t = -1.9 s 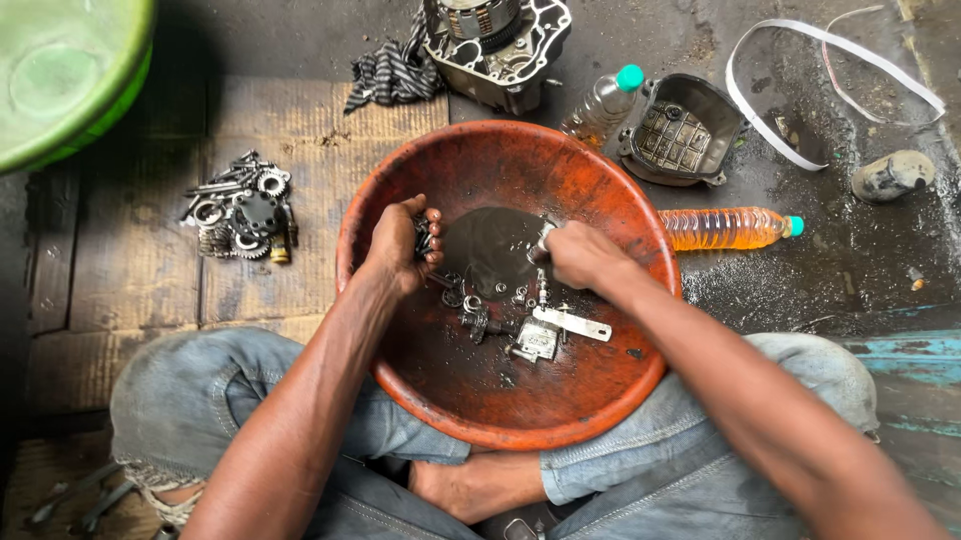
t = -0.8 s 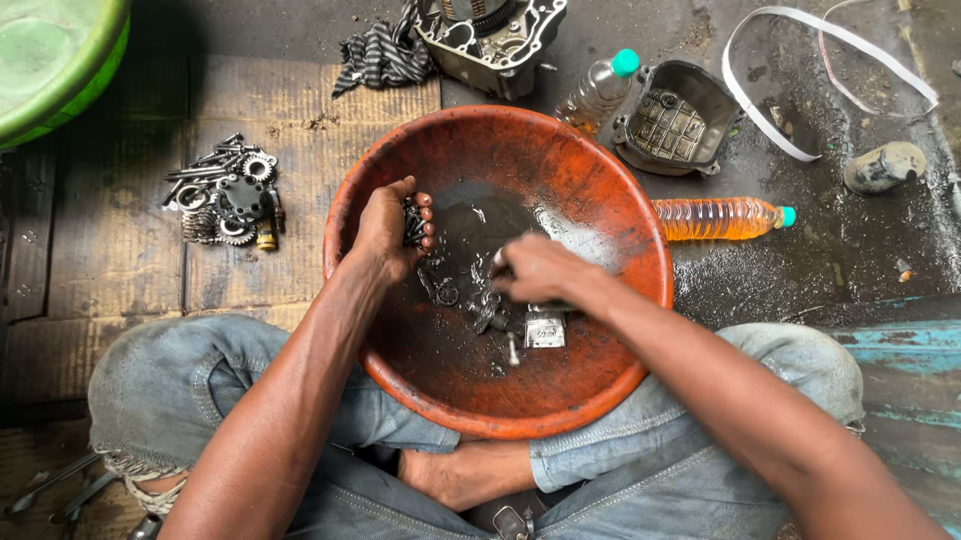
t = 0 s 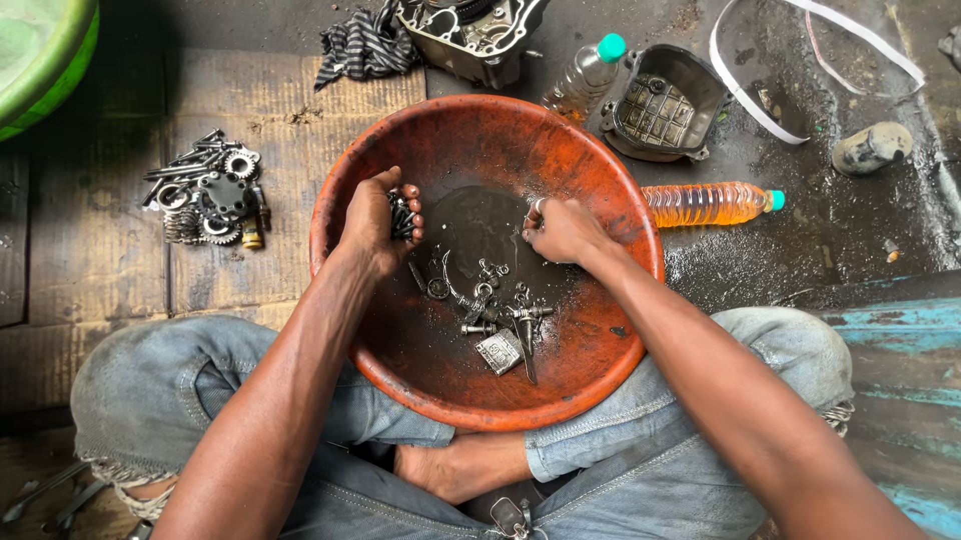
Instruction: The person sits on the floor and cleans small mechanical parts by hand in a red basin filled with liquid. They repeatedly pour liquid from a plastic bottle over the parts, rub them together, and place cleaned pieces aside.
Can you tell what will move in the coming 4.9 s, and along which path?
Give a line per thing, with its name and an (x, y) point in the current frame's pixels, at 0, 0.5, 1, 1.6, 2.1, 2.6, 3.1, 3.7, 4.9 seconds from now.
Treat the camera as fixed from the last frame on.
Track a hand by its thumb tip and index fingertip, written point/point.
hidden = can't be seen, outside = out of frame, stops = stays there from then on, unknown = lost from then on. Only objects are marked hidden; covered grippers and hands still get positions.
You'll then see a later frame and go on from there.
handful of small metal bolts: (399, 214) (398, 215) (401, 220) (407, 225) (409, 222) (425, 235) (422, 215) (447, 221) hidden
left hand: (396, 169)/(407, 192) (396, 170)/(407, 192) (398, 175)/(409, 196) (404, 176)/(414, 200) (407, 178)/(415, 201) (421, 193)/(438, 211) (415, 173)/(425, 195) (442, 181)/(467, 194) (449, 195)/(473, 196)
right hand: (532, 234)/(532, 229) (557, 312)/(549, 297) (542, 311)/(538, 296) (510, 284)/(505, 282) (527, 293)/(525, 290) (455, 229)/(456, 215) (458, 193)/(471, 205) (465, 171)/(471, 191) (456, 220)/(441, 217)

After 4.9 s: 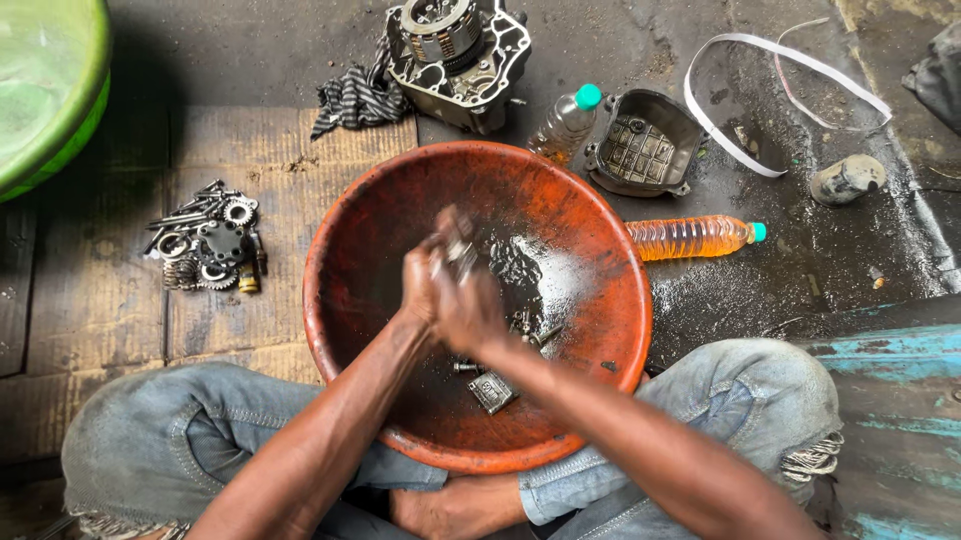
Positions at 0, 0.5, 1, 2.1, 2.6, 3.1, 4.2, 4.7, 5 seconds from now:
handful of small metal bolts: hidden hidden hidden (449, 257) hidden hidden hidden (457, 254) (403, 248)
left hand: (440, 234)/(463, 235) (442, 230)/(466, 218) (442, 226)/(467, 222) (440, 212)/(432, 174) (461, 206)/(460, 182) (456, 215)/(465, 198) (469, 211)/(475, 192) (448, 231)/(471, 215) (395, 222)/(415, 219)
right hand: (446, 260)/(433, 257) (470, 227)/(447, 234) (452, 229)/(449, 200) (467, 230)/(449, 218) (469, 203)/(436, 223) (473, 203)/(453, 192) (481, 202)/(452, 229) (499, 180)/(478, 179) (504, 219)/(502, 221)

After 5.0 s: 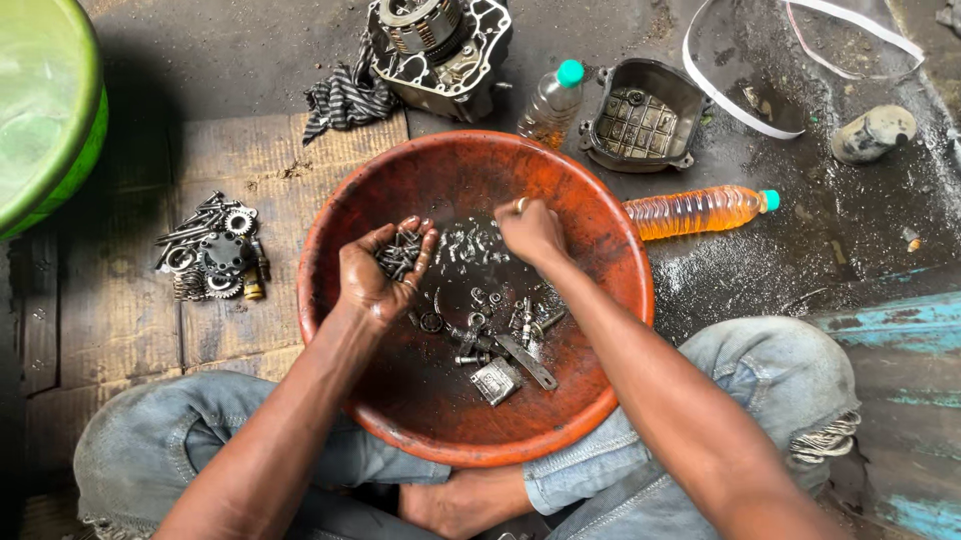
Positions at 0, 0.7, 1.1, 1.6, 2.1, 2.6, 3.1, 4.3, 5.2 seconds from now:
handful of small metal bolts: (399, 253) (419, 259) (446, 270) hidden hidden hidden hidden hidden (414, 263)
left hand: (390, 228)/(408, 223) (396, 238)/(417, 225) (457, 248)/(471, 253) (451, 247)/(476, 248) (467, 231)/(478, 254) (458, 231)/(472, 211) (446, 232)/(460, 211) (440, 245)/(464, 234) (394, 232)/(419, 218)
right hand: (504, 213)/(503, 215) (407, 208)/(406, 231) (453, 252)/(446, 274) (467, 231)/(459, 210) (471, 242)/(447, 238) (475, 224)/(457, 231) (464, 227)/(446, 226) (465, 217)/(459, 234) (450, 243)/(467, 244)

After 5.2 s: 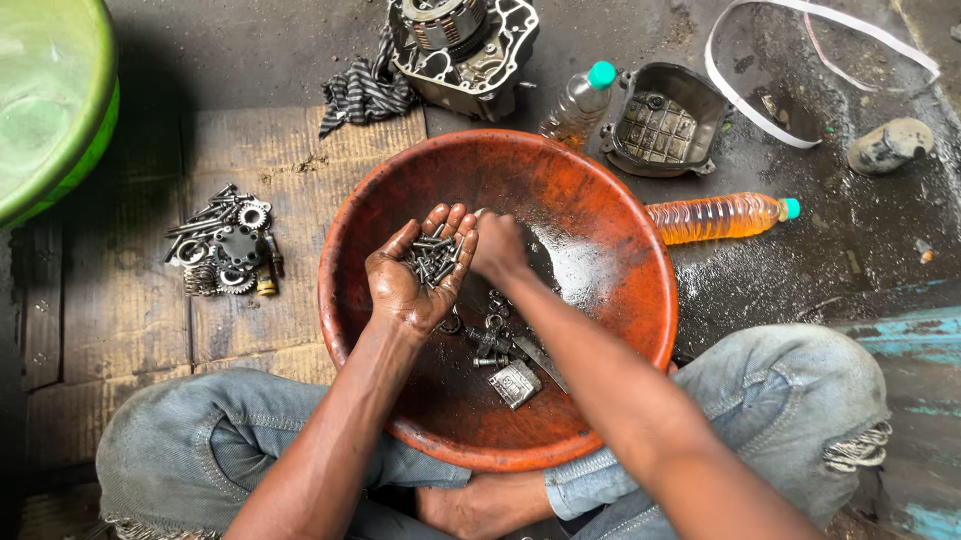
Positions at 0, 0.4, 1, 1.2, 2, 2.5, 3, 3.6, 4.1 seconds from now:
handful of small metal bolts: (432, 258) (429, 266) hidden hidden hidden hidden hidden (527, 222) (517, 235)
left hand: (413, 225)/(440, 212) (411, 237)/(430, 228) (453, 243)/(477, 239) (463, 254)/(484, 265) (459, 238)/(482, 231) (472, 240)/(477, 235) (493, 235)/(490, 200) (439, 240)/(439, 237) (518, 208)/(514, 192)
right hand: (461, 239)/(478, 240) (464, 190)/(474, 215) (444, 250)/(453, 210) (471, 225)/(451, 247) (473, 243)/(467, 252) (476, 230)/(465, 211) (492, 227)/(467, 234) (539, 193)/(521, 186) (526, 212)/(512, 222)

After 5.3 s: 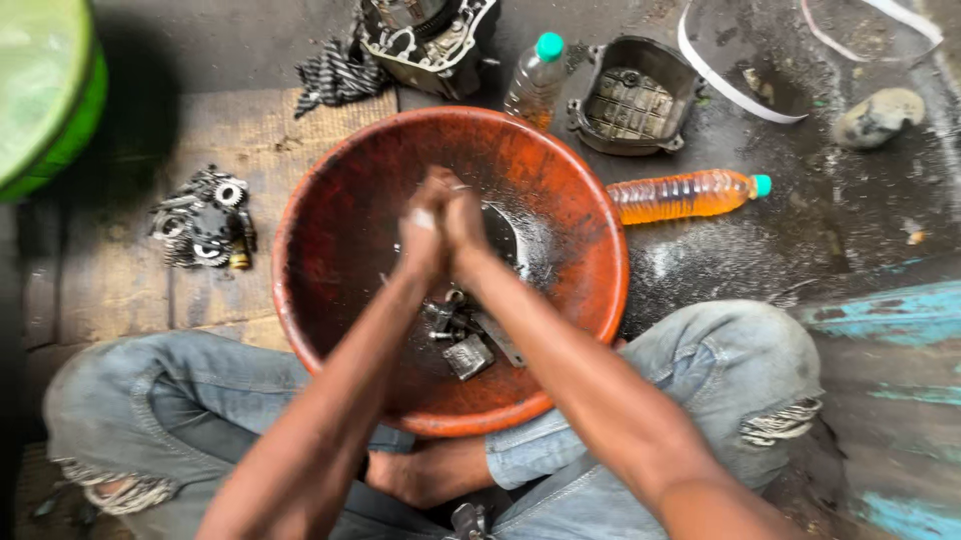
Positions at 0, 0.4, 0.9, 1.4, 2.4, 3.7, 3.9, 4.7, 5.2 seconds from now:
left hand: (438, 184)/(443, 177) (423, 182)/(436, 172) (407, 186)/(425, 173) (344, 212)/(344, 199) (436, 196)/(455, 194) (412, 152)/(420, 146) (429, 176)/(433, 154) (427, 179)/(444, 162) (393, 192)/(431, 165)
right hand: (431, 185)/(420, 192) (440, 181)/(417, 193) (431, 164)/(429, 158) (443, 195)/(450, 212) (450, 183)/(433, 190) (433, 180)/(421, 168) (440, 157)/(436, 138) (441, 148)/(437, 126) (395, 204)/(382, 182)

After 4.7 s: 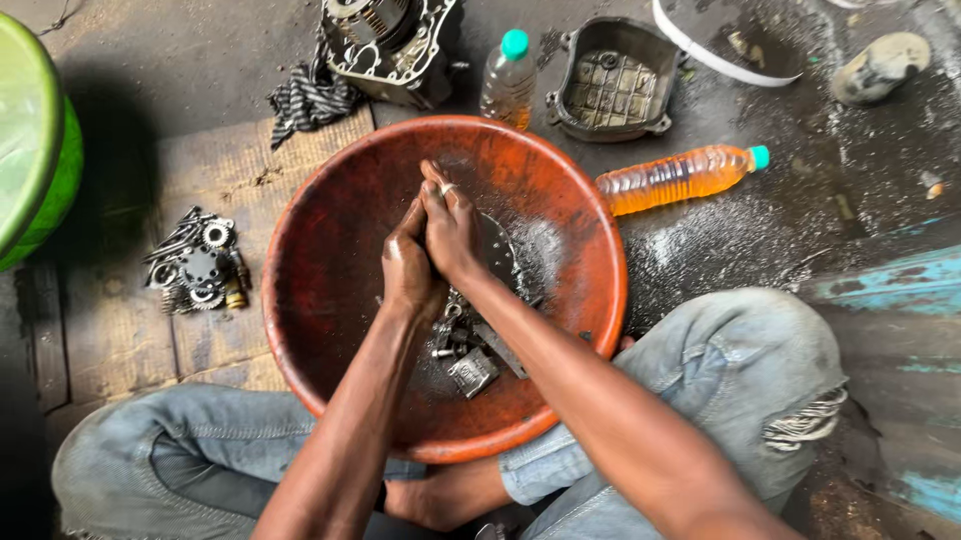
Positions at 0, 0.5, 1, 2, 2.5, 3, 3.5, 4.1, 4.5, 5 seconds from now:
handful of small metal bolts: hidden hidden hidden hidden hidden hidden hidden hidden (401, 262) (370, 278)
left hand: (414, 211)/(431, 191) (381, 227)/(417, 196) (385, 215)/(416, 195) (417, 221)/(433, 218) (419, 207)/(436, 204) (419, 217)/(430, 202) (404, 216)/(425, 205) (405, 228)/(432, 220) (379, 234)/(393, 215) (353, 241)/(363, 233)
right hand: (423, 181)/(418, 157) (380, 243)/(366, 222) (376, 248)/(385, 196) (424, 210)/(418, 202) (434, 205)/(424, 190) (438, 211)/(419, 226) (423, 218)/(415, 198) (415, 215)/(419, 194) (474, 175)/(462, 174) (381, 208)/(371, 224)

